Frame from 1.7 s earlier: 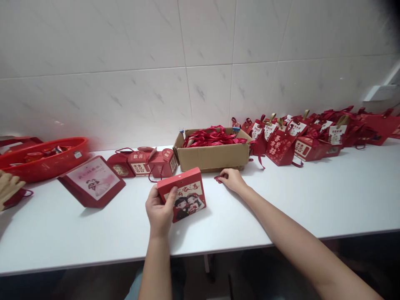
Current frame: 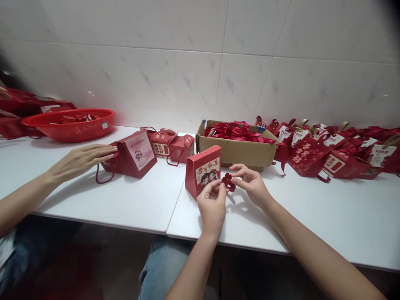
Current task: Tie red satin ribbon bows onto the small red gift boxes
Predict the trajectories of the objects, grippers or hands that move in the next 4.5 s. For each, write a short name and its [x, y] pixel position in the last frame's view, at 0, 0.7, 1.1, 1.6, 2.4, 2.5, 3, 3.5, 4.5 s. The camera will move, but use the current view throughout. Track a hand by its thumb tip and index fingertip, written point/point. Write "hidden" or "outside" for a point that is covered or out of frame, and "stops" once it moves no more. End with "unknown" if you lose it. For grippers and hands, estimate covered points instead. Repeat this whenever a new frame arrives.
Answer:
dark red ribbon strap with flower-shaped ends: [229, 182] [230, 185] [229, 182] [230, 183] [226, 184] [226, 185] [240, 209] [240, 209] [247, 212]
left hand: [225, 184]/[223, 181] [227, 185]/[227, 181] [225, 185]/[224, 181] [225, 185]/[225, 182] [220, 186]/[217, 174] [220, 187]/[220, 177] [225, 187]/[226, 182] [225, 186]/[223, 186] [251, 213]/[248, 207]
right hand: [232, 181]/[233, 178] [231, 179]/[231, 178] [230, 185]/[232, 184] [230, 186]/[232, 180] [232, 181]/[228, 181] [233, 179]/[230, 180] [230, 182]/[227, 185] [228, 181]/[226, 186] [250, 164]/[246, 165]

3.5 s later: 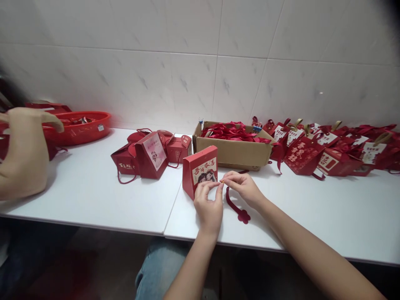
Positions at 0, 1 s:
dark red ribbon strap with flower-shaped ends: [236, 208] [244, 211]
left hand: [221, 186]/[220, 186] [248, 212]/[244, 206]
right hand: [224, 181]/[223, 186] [246, 163]/[242, 165]

